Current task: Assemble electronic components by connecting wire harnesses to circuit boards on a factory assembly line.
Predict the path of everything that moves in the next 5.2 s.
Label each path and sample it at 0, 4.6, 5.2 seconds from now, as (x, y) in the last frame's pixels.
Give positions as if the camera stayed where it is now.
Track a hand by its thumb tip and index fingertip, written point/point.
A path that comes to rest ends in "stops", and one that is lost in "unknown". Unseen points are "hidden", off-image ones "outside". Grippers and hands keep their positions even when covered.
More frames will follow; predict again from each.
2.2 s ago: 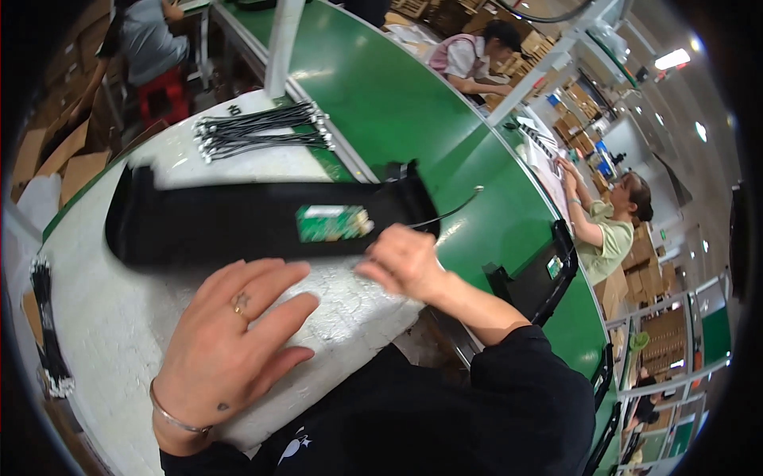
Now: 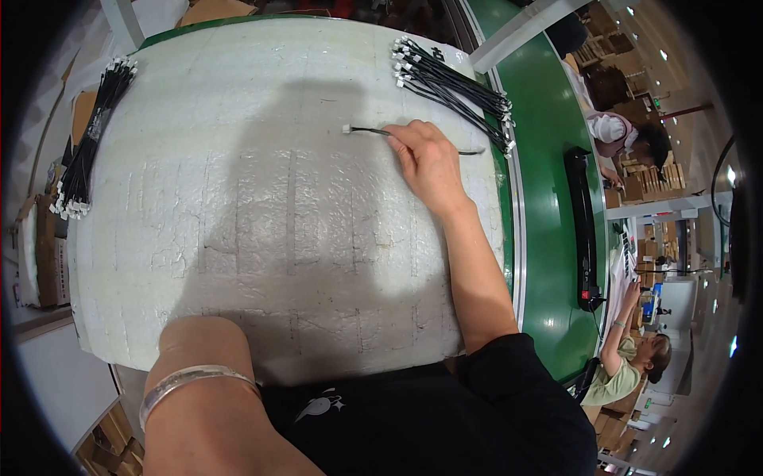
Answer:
black cable with white connectors: (414, 138) (430, 172) (437, 183)
right hand: (391, 143)/(392, 132) (382, 169)/(377, 161) (389, 193)/(382, 189)

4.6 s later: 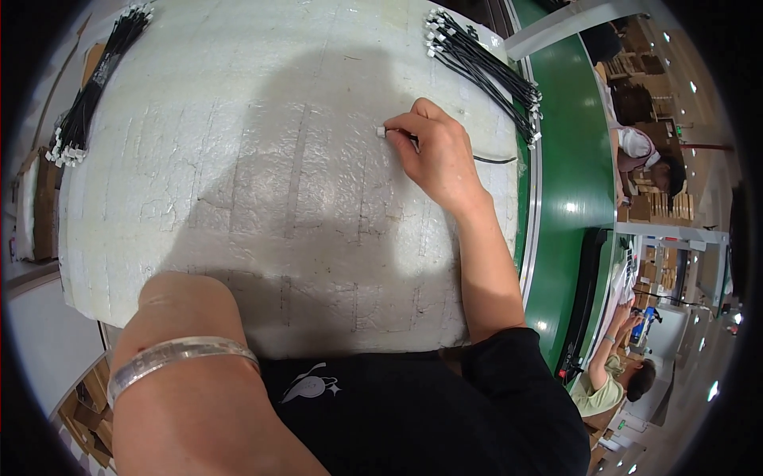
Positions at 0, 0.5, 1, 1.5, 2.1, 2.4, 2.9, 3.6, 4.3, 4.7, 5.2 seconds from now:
black plastic housing with green circuit board: hidden hidden (597, 118) (595, 124) (601, 151) (639, 209) (329, 232) (287, 241) (351, 254) (366, 241) (532, 320)
black cable with white connectors: (451, 149) (457, 161) (487, 159) (587, 111) (599, 134) (587, 155) (524, 243) (472, 227) (469, 227) (480, 222) (490, 233)
right hand: (399, 138)/(395, 129) (403, 165)/(396, 160) (434, 138)/(439, 130) (565, 92)/(572, 98) (576, 126)/(590, 127) (639, 211)/(645, 215) (480, 267)/(492, 250) (433, 230)/(440, 214) (419, 233)/(417, 230) (424, 228)/(420, 225) (411, 286)/(430, 279)

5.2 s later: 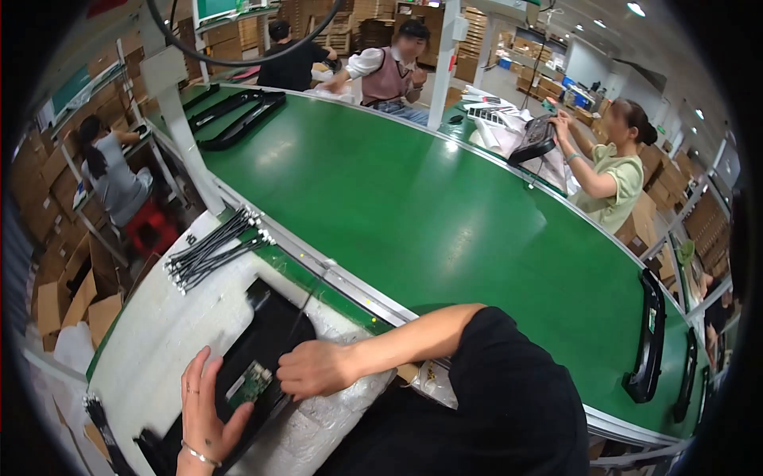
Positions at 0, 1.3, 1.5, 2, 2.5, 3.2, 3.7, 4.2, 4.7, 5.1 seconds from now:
black plastic housing with green circuit board: (238, 387) (238, 229) stops
black cable with white connectors: hidden (226, 259) (213, 256) (202, 298) (266, 304) (209, 295) (222, 280) stops
left hand: (247, 411)/(217, 362) (213, 306)/(217, 302) (198, 305)/(208, 301) (184, 314)/(194, 316) (231, 318)/(232, 328) (172, 318)/(184, 318) (169, 349)/(165, 343) (157, 340)/(160, 342) (151, 333)/(155, 330) (225, 383)/(228, 382)
right hand: (305, 397)/(300, 385) (202, 268)/(201, 263) (194, 265)/(194, 258) (167, 306)/(158, 301) (173, 412)/(170, 402) (186, 313)/(186, 309) (198, 307)/(204, 305) (192, 309)/(198, 307) stops

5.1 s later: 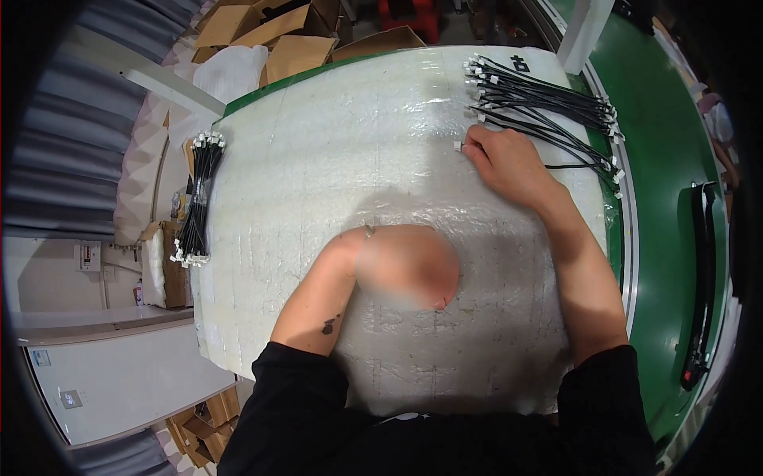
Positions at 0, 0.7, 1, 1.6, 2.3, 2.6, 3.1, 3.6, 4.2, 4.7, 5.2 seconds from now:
black plastic housing with green circuit board: hidden hidden hidden hidden hidden hidden hidden (715, 178) (692, 156) (710, 221) (527, 349)
black cable with white connectors: (536, 164) (538, 164) (538, 164) (538, 164) (473, 224) (500, 197) (456, 257) (572, 227) (671, 173) (698, 247) (602, 445)
left hand: (443, 288)/(446, 287) (276, 118)/(286, 121) (292, 116)/(301, 113) (319, 114)/(333, 112) (288, 110)/(373, 72) (273, 118)/(352, 73) (259, 127)/(316, 88) (428, 178)/(423, 138) (445, 207)/(456, 182) (460, 191)/(470, 173) (487, 428)/(510, 430)
right hand: (471, 146)/(476, 146) (468, 144)/(475, 145) (467, 145)/(474, 144) (467, 144)/(472, 144) (411, 227)/(411, 222) (441, 177)/(434, 163) (393, 263)/(403, 258) (432, 207)/(435, 192) (647, 115)/(654, 122) (687, 196)/(688, 197) (562, 388)/(581, 396)

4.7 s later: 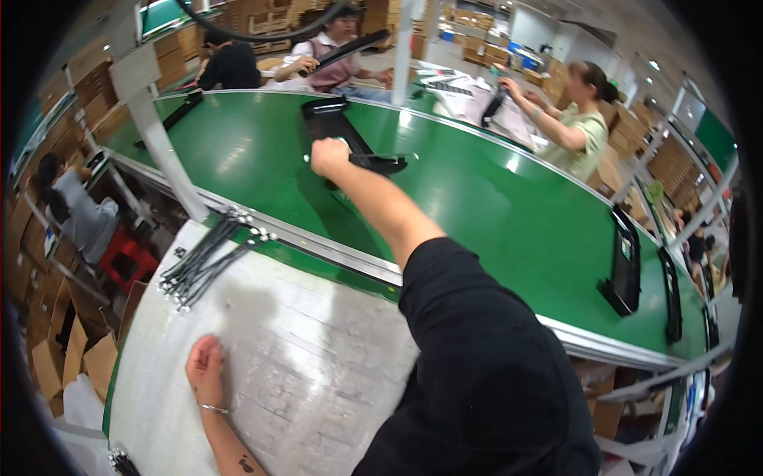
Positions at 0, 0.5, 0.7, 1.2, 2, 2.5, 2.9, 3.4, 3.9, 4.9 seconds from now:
black plastic housing with green circuit board: (340, 140) (276, 360) (276, 413) (275, 424) (280, 411) (274, 406) (280, 268) (318, 136) (324, 142) (324, 142)
black cable with white connectors: (360, 157) (387, 300) (353, 319) (329, 326) (337, 309) (333, 308) (411, 215) (405, 175) (401, 150) (401, 150)
left hand: (219, 347)/(214, 334) (338, 407)/(332, 392) (338, 418)/(328, 404) (301, 361)/(307, 365) (300, 407)/(265, 366) (297, 408)/(262, 365) (323, 396)/(306, 364) (274, 339)/(252, 325) (274, 331)/(252, 318) (184, 332)/(200, 319)
right hand: (323, 157)/(326, 155) (370, 334)/(380, 318) (351, 355)/(342, 341) (312, 351)/(305, 348) (315, 353)/(310, 349) (336, 393)/(317, 379) (364, 279)/(369, 259) (338, 149)/(346, 138) (222, 242)/(215, 237) (216, 270)/(217, 271)

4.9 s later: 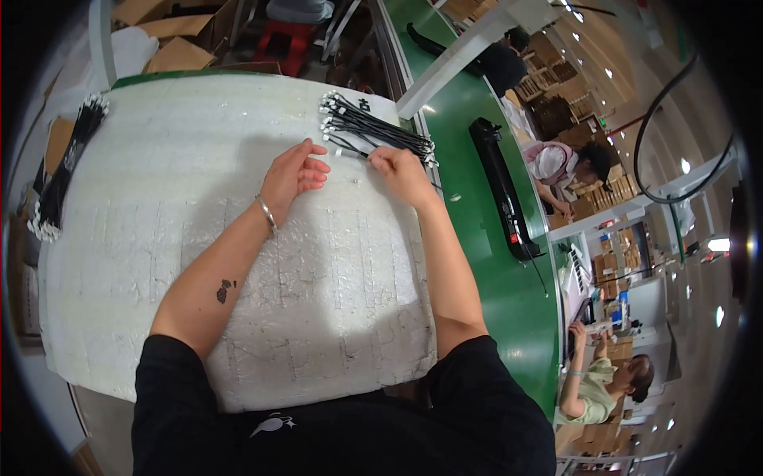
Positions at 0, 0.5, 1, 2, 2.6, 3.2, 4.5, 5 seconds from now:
black cable with white connectors: (391, 163) (375, 189) (357, 210) (364, 208) (373, 214) (375, 201) (376, 202) (373, 209)
left hand: (304, 141)/(321, 152) (314, 171)/(316, 171) (293, 165)/(297, 159) (290, 174)/(295, 165) (300, 168)/(298, 183) (302, 157)/(298, 179) (308, 169)/(301, 180) (305, 159)/(297, 187)
right hand: (378, 152)/(374, 152) (357, 173)/(364, 171) (307, 189)/(310, 186) (314, 190)/(316, 187) (316, 195)/(321, 196) (321, 188)/(324, 182) (322, 185)/(325, 180) (316, 189)/(322, 188)

